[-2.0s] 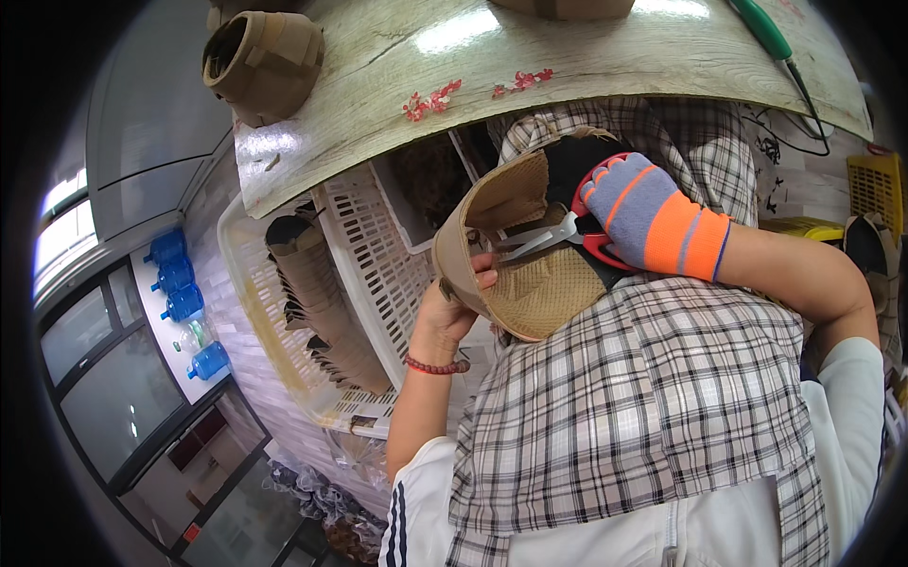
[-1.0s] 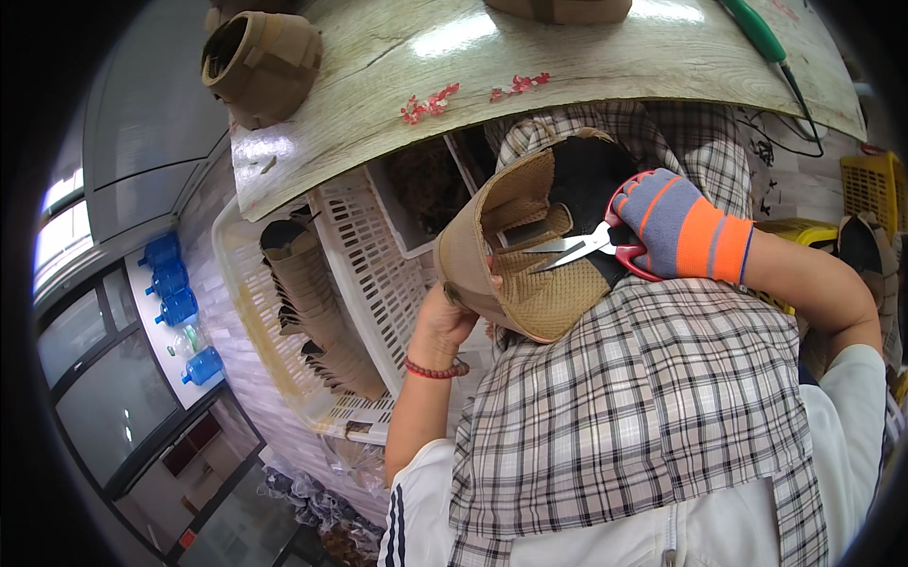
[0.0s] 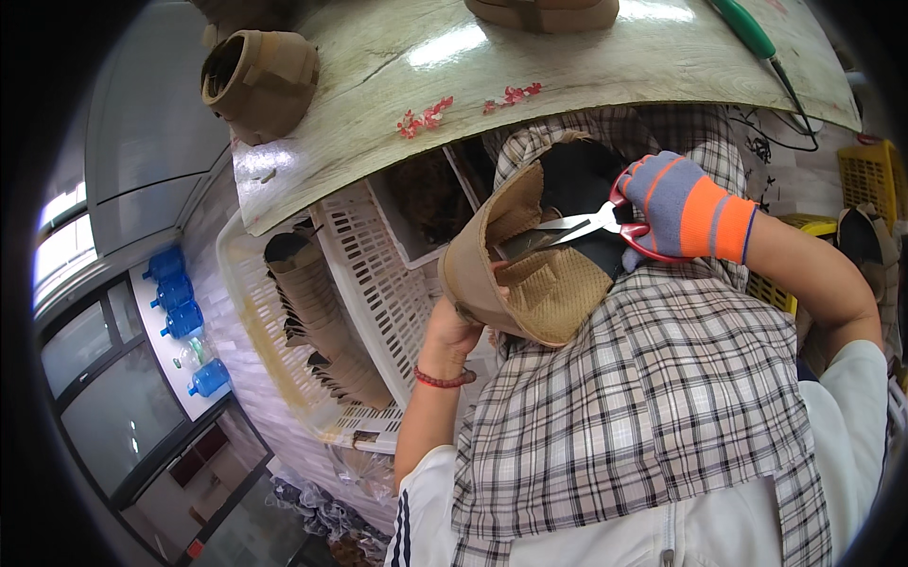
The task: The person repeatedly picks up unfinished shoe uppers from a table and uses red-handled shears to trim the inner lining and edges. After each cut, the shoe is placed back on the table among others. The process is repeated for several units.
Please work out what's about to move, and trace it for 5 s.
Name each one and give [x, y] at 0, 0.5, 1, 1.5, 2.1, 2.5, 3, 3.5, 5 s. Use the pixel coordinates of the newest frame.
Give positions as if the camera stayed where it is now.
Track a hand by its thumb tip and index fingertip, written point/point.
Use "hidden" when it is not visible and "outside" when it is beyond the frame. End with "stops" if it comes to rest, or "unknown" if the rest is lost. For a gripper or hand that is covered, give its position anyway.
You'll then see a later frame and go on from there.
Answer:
red-handled shears: [606, 218] [596, 227] [568, 244] [580, 238] [561, 208] [555, 215] [583, 234] [597, 204] [646, 183]
tan shoe upper: [531, 241] [529, 243] [524, 245] [523, 241] [516, 244] [516, 247] [515, 243] [530, 235] [365, 21]
left hand: [501, 293]/[501, 263] [502, 291]/[503, 263] [498, 294]/[492, 266] [480, 270]/[484, 260] [425, 230]/[437, 217] [427, 232]/[436, 214] [431, 229]/[444, 212] [467, 212]/[473, 186] [274, 27]/outside
right hand: [622, 244]/[624, 196] [620, 271]/[627, 213] [592, 300]/[619, 233] [592, 277]/[638, 238] [538, 226]/[607, 247] [538, 234]/[605, 250] [591, 256]/[637, 256] [603, 191]/[638, 245] [660, 219]/[647, 202]

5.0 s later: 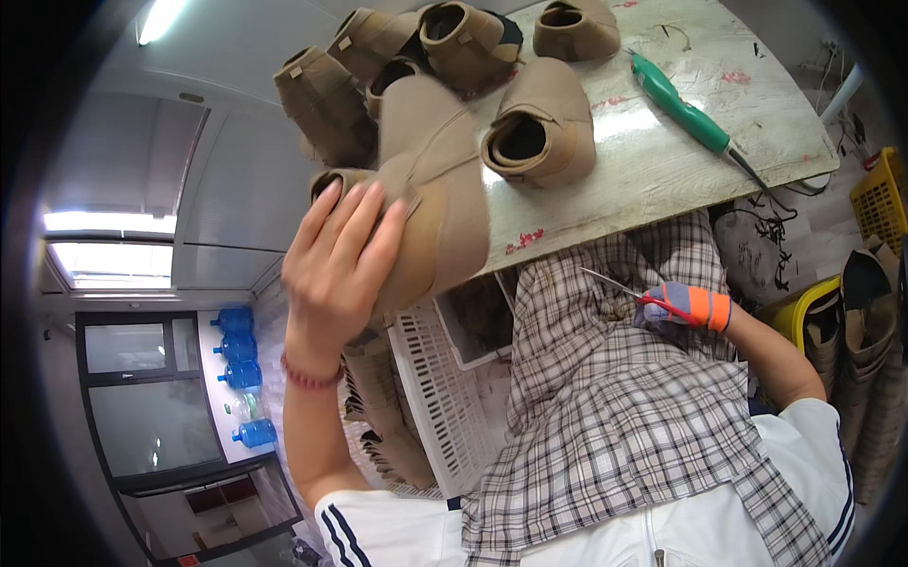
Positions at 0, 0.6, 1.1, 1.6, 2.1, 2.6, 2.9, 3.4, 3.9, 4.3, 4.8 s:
red-handled shears: [638, 296] [637, 297] [638, 306] [603, 254] [592, 293] [559, 296] [552, 292] [561, 291] [567, 277] [578, 338] [565, 343]
tan shoe upper: [423, 198] [536, 123] stops
tan shoe upper: [332, 184] [332, 184] [349, 213] [477, 323] [549, 326] [544, 324] [546, 326] [549, 328] [547, 331] [540, 347] [541, 356]
left hand: [380, 236]/[395, 208] [434, 88]/[460, 39] [307, 197]/[320, 182] [412, 325]/[414, 299] [502, 324]/[511, 306] [490, 322]/[502, 303] [490, 321]/[497, 300] [490, 320]/[498, 298] [485, 320]/[494, 299] [502, 379]/[505, 371] [509, 385]/[518, 370]
right hand: [650, 324]/[642, 312] [649, 325]/[636, 319] [640, 323]/[640, 324] [616, 272]/[610, 236] [613, 293]/[607, 269] [591, 291]/[575, 273] [578, 285]/[566, 273] [586, 285]/[577, 272] [593, 280]/[582, 266] [602, 341]/[594, 325] [590, 340]/[578, 328]

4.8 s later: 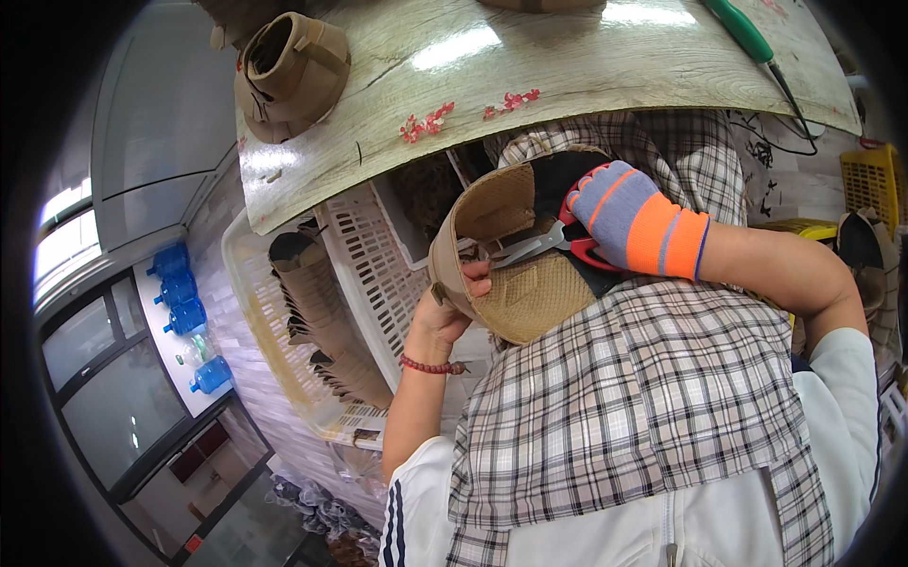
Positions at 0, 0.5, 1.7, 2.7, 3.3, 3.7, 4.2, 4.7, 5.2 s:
red-handled shears: [556, 235] [602, 214] [610, 227] [611, 259] [603, 223] [592, 235] [572, 240] [561, 247] [578, 219]
left hand: [480, 286]/[488, 266] [490, 284]/[493, 264] [494, 285]/[494, 263] [493, 286]/[492, 263] [499, 286]/[494, 259] [499, 283]/[494, 258] [501, 283]/[501, 257] [498, 282]/[491, 263] [449, 243]/[454, 220]
right hand: [588, 233]/[573, 217] [624, 222]/[620, 195] [647, 226]/[627, 205] [637, 263]/[644, 239] [620, 253]/[624, 203] [609, 272]/[617, 221] [592, 290]/[611, 225] [577, 301]/[610, 237] [571, 232]/[629, 247]

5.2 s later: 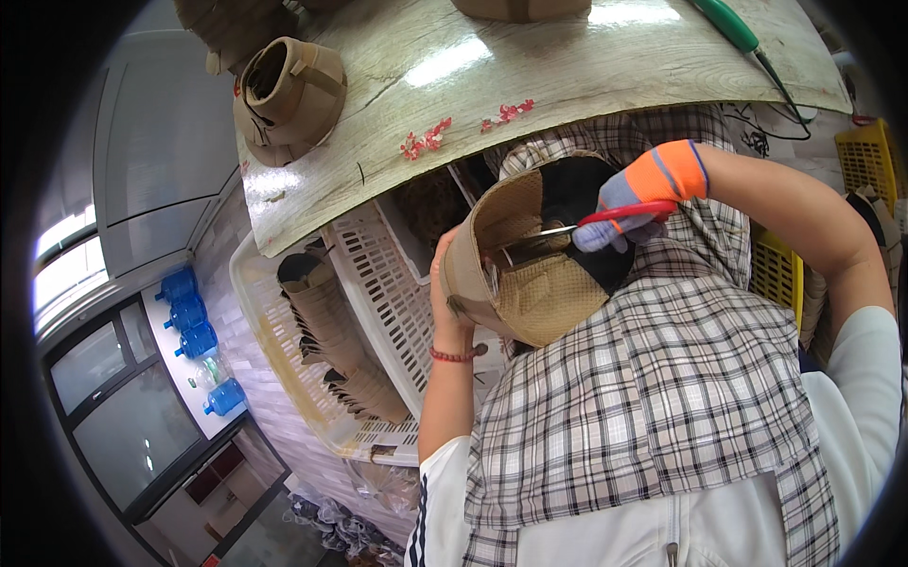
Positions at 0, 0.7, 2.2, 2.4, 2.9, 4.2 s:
red-handled shears: [582, 224] [553, 225] [574, 208] [571, 208] [643, 214] [652, 194]
tan shoe upper: [533, 251] [526, 249] [535, 242] [534, 240] [426, 258] outside
tan shoe upper: [289, 99] [289, 99] [289, 99] [289, 99] [289, 99] [317, 104]
left hand: [456, 255]/[460, 232] [441, 237]/[455, 221] [476, 216]/[477, 188] [485, 223]/[478, 193] [384, 315]/[374, 288] [259, 88]/[264, 73]
right hand: [576, 237]/[634, 249] [541, 251]/[606, 248] [571, 212]/[622, 241] [570, 222]/[617, 241] [659, 245]/[651, 236] [655, 205]/[653, 224]

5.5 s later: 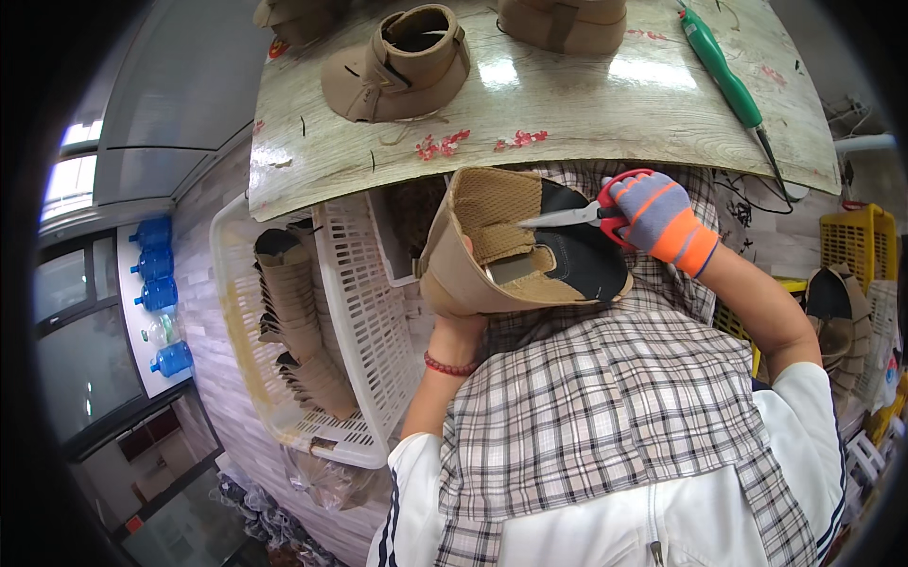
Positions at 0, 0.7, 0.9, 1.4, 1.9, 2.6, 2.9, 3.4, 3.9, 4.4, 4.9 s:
red-handled shears: [592, 213] [540, 206] [546, 206] [560, 207] [538, 272] [572, 246] [571, 276] [585, 269] [575, 274] [547, 271] [539, 280]
tan shoe upper: [516, 244] [514, 248] [514, 250] [507, 253] [498, 279] [507, 276] [508, 278] [508, 278] [508, 276] [505, 279] [502, 280]
left hand: [462, 240]/[464, 222] [452, 236]/[463, 217] [453, 237]/[463, 217] [442, 237]/[453, 220] [466, 305]/[463, 291] [476, 307]/[469, 289] [474, 306]/[462, 291] [473, 308]/[466, 291] stops
right hand: [613, 221]/[612, 199] [568, 213]/[561, 191] [580, 213]/[571, 189] [583, 220]/[581, 197] [567, 280]/[556, 257] [592, 260]/[590, 238] [590, 285]/[589, 260] [604, 275]/[602, 250] [594, 280]/[593, 258] [564, 313]/[582, 255] [553, 314]/[581, 274]

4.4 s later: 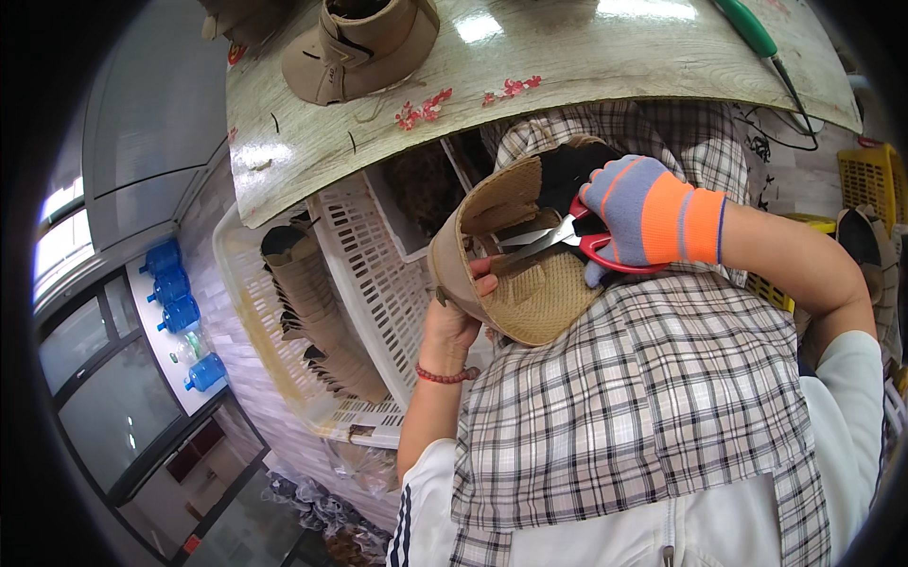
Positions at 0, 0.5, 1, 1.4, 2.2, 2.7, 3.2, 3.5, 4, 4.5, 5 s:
red-handled shears: [565, 231] [557, 242] [602, 220] [606, 220] [550, 214] [543, 216] [621, 225] [645, 209] [623, 210] [628, 202] [682, 118]
tan shoe upper: [519, 244] [517, 245] [523, 241] [521, 240] [517, 237] [519, 235] [525, 240] [421, 267] outside stops
tan shoe upper: [362, 47] [362, 47] [362, 47] [362, 47] [362, 47] [362, 47] [362, 47] [362, 47] [362, 47] [375, 69] [476, 179]
left hand: [493, 282]/[491, 259] [489, 282]/[484, 261] [492, 280]/[496, 257] [464, 257]/[469, 234] [442, 214]/[452, 196] [440, 210]/[453, 197] [479, 222]/[467, 189] [381, 266]/[365, 216] outside [345, 40]/[350, 20] [361, 179]/[369, 148]
right hand: [589, 276]/[601, 209] [577, 279]/[602, 230] [622, 248]/[627, 202] [622, 254]/[644, 230] [551, 237]/[604, 246] [540, 243]/[604, 240] [639, 281]/[655, 218] [649, 261]/[655, 207] [632, 245]/[634, 200] [633, 243]/[638, 200] [677, 167]/[688, 123]

